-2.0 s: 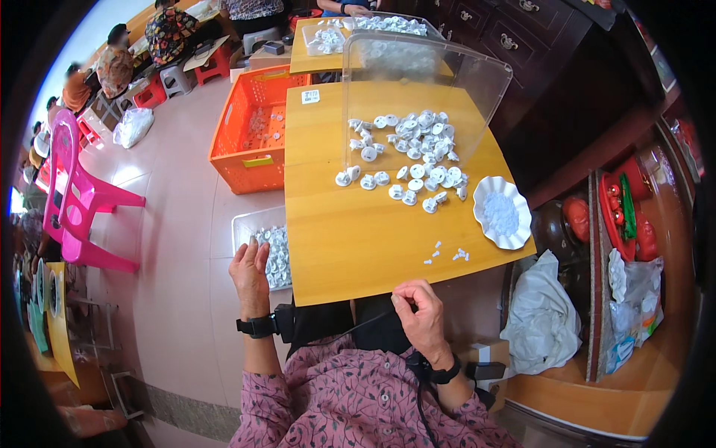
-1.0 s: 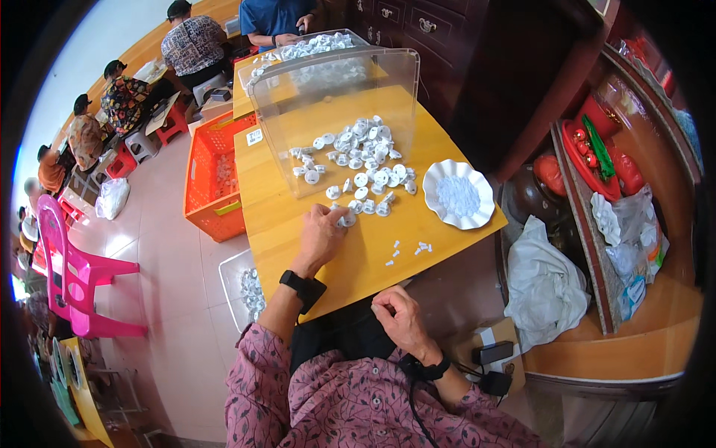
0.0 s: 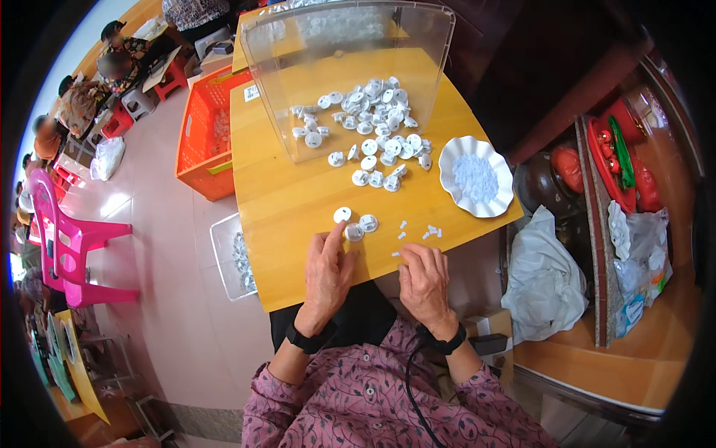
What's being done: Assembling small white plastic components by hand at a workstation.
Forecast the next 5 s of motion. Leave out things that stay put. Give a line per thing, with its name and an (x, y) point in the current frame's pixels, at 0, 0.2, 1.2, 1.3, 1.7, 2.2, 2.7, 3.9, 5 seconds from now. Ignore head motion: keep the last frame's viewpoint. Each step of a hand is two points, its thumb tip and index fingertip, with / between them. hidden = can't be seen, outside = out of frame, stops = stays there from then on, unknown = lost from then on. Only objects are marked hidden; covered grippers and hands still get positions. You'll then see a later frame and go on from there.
white round plastic component: (354, 232) (354, 232) (354, 232) (354, 232) (354, 232) (357, 234) (354, 264) (349, 277) (345, 279)
tiny white plastic pin: (396, 254) (396, 254) (396, 254) (396, 254) (396, 262) hidden hidden (345, 285) (337, 286)
left hand: (349, 253)/(343, 225) (344, 261)/(339, 240) outside outside (352, 260)/(348, 248) (356, 240)/(353, 228) (341, 261)/(352, 246) (337, 274)/(350, 260) (334, 275)/(346, 262)
right hand: (405, 268)/(404, 250) (405, 270)/(404, 249) (406, 270)/(407, 254) (404, 271)/(404, 254) (407, 271)/(405, 260) (408, 267)/(407, 264) (389, 271)/(388, 268) (363, 283)/(366, 260) (354, 286)/(358, 284)

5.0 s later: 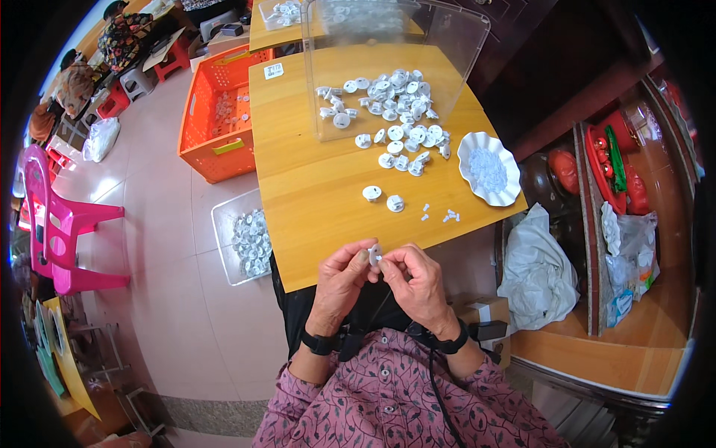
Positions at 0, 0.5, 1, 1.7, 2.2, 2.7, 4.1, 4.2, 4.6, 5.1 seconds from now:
white round plastic component: (371, 193) (371, 193) (371, 193) (371, 193) (371, 193) (368, 199) (375, 255) (376, 255) (380, 259) (382, 262)
tiny white plastic pin: (424, 217) (424, 217) (424, 217) (424, 217) hidden hidden (395, 258) (394, 258) (390, 262) hidden
left hand: (361, 253)/(372, 241) (365, 255)/(375, 243) (361, 257)/(372, 245) (226, 237)/(233, 233) (341, 214)/(338, 203) (375, 211)/(377, 201) (381, 269)/(374, 239) (380, 268)/(371, 239) (379, 271)/(377, 245) (382, 275)/(381, 247)
right hand: (384, 263)/(387, 261) (385, 261)/(389, 263) (382, 262)/(382, 264) (396, 255)/(400, 254) (432, 242)/(428, 220) (429, 253)/(425, 241) (401, 260)/(399, 256) stops

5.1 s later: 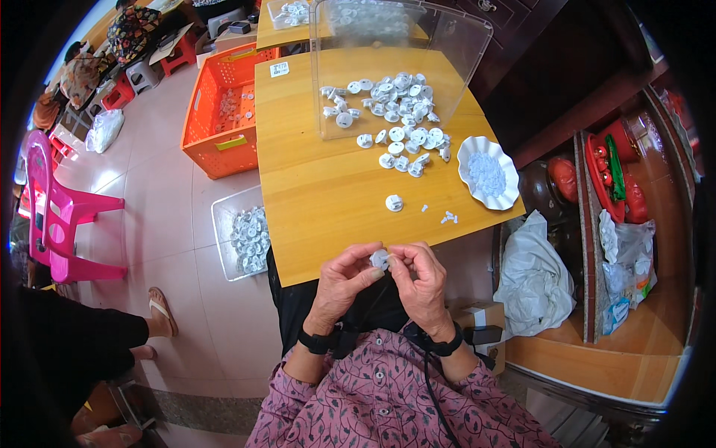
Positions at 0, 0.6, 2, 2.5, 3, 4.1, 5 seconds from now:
white round plastic component: (379, 260) (379, 262) (372, 262) (282, 232) hidden hidden hidden
white round plastic component: (394, 203) (394, 203) (394, 203) (394, 203) (394, 203) (399, 216) (378, 243)
tiny white plastic pin: (425, 208) (425, 208) (425, 208) (425, 208) (425, 208) hidden (401, 252)
left hand: (379, 273)/(378, 246) (380, 274)/(379, 247) (377, 274)/(378, 249) (283, 236)/(279, 221) (299, 219)/(289, 205) (395, 224)/(395, 209) (363, 242)/(374, 231)
right hand: (393, 258)/(396, 250) (392, 260)/(395, 253) (385, 259)/(389, 252) (403, 256)/(406, 253) (407, 250)/(409, 246) (416, 257)/(414, 249) (406, 252)/(403, 246)

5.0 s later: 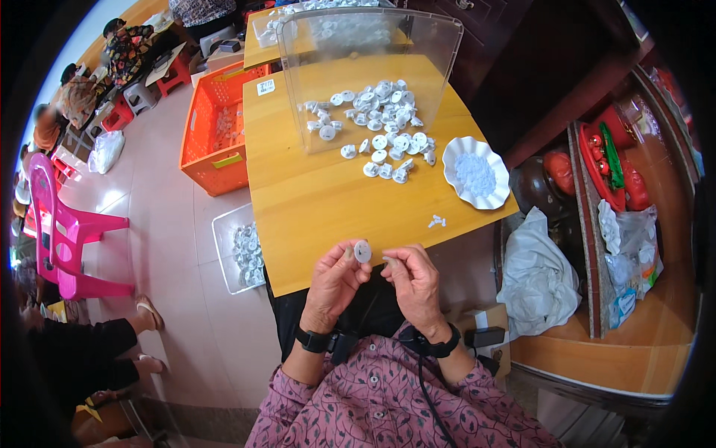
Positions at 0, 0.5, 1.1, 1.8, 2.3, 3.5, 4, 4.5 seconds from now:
white round plastic component: (362, 251) (366, 258) (365, 260) (366, 263) (364, 262) (332, 257) hidden hidden
left hand: (349, 251)/(360, 239) (350, 255)/(365, 246) (352, 257)/(364, 249) (362, 260)/(371, 253) (352, 255)/(366, 255) (318, 252)/(334, 249) (213, 249)/(223, 252) (364, 187)/(361, 175)
right hand: (392, 258)/(388, 252) (382, 261)/(386, 242) (382, 262)/(382, 249) (381, 265)/(383, 247) (377, 264)/(381, 264) (378, 260)/(380, 260) (418, 244)/(417, 239) (418, 250)/(418, 243)

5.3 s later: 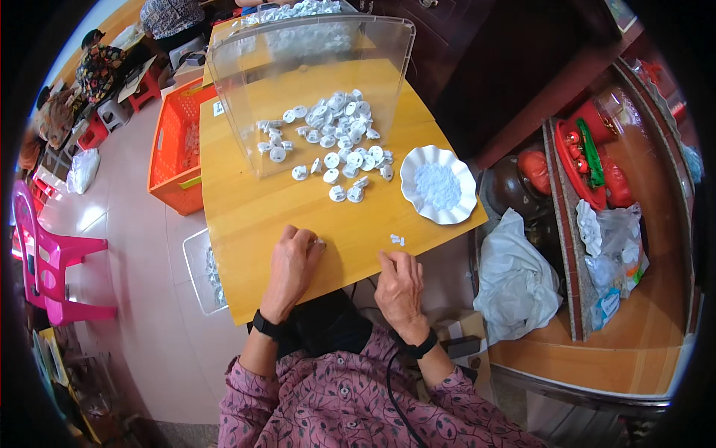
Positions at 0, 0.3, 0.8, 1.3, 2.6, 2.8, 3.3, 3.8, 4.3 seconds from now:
white round plastic component: (319, 243) (308, 260) (309, 263) (312, 276) (315, 279) (317, 279) (319, 281) (322, 285) (323, 288)
tiny white plastic pin: (364, 261) (364, 261) (344, 274) hidden (263, 291) hidden hidden hidden hidden
left hand: (320, 245)/(314, 242) (309, 262)/(303, 259) (309, 266)/(303, 261) (296, 274)/(305, 268) (304, 283)/(313, 270) (306, 284)/(315, 269) (314, 286)/(321, 270) (319, 291)/(324, 277) (320, 293)/(326, 281)
right hand: (387, 269)/(384, 252) (376, 276)/(371, 259) (375, 279)/(369, 269) (347, 280)/(346, 274) (328, 284)/(328, 271) (329, 285)/(329, 271) (332, 285)/(329, 277) stops

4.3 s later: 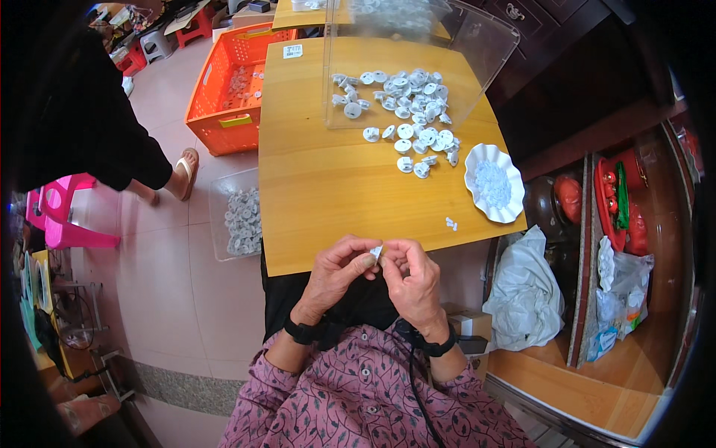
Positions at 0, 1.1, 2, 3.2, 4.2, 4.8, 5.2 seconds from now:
white round plastic component: (376, 253) (373, 251) (372, 248) (367, 249) (266, 218) hidden hidden
white round plastic component: (405, 165) (405, 165) (405, 165) (405, 165) (405, 165) (405, 165) (378, 180)
left hand: (371, 258)/(379, 247) (364, 251)/(373, 239) (362, 251)/(370, 237) (357, 250)/(366, 236) (258, 223)/(263, 212) (248, 213)/(249, 205) (327, 224)/(325, 214)
right hand: (386, 255)/(391, 243) (381, 256)/(387, 257) (379, 255)/(383, 257) (376, 255)/(377, 257) (379, 258)/(381, 258) (419, 202)/(421, 166) (400, 206)/(384, 175)

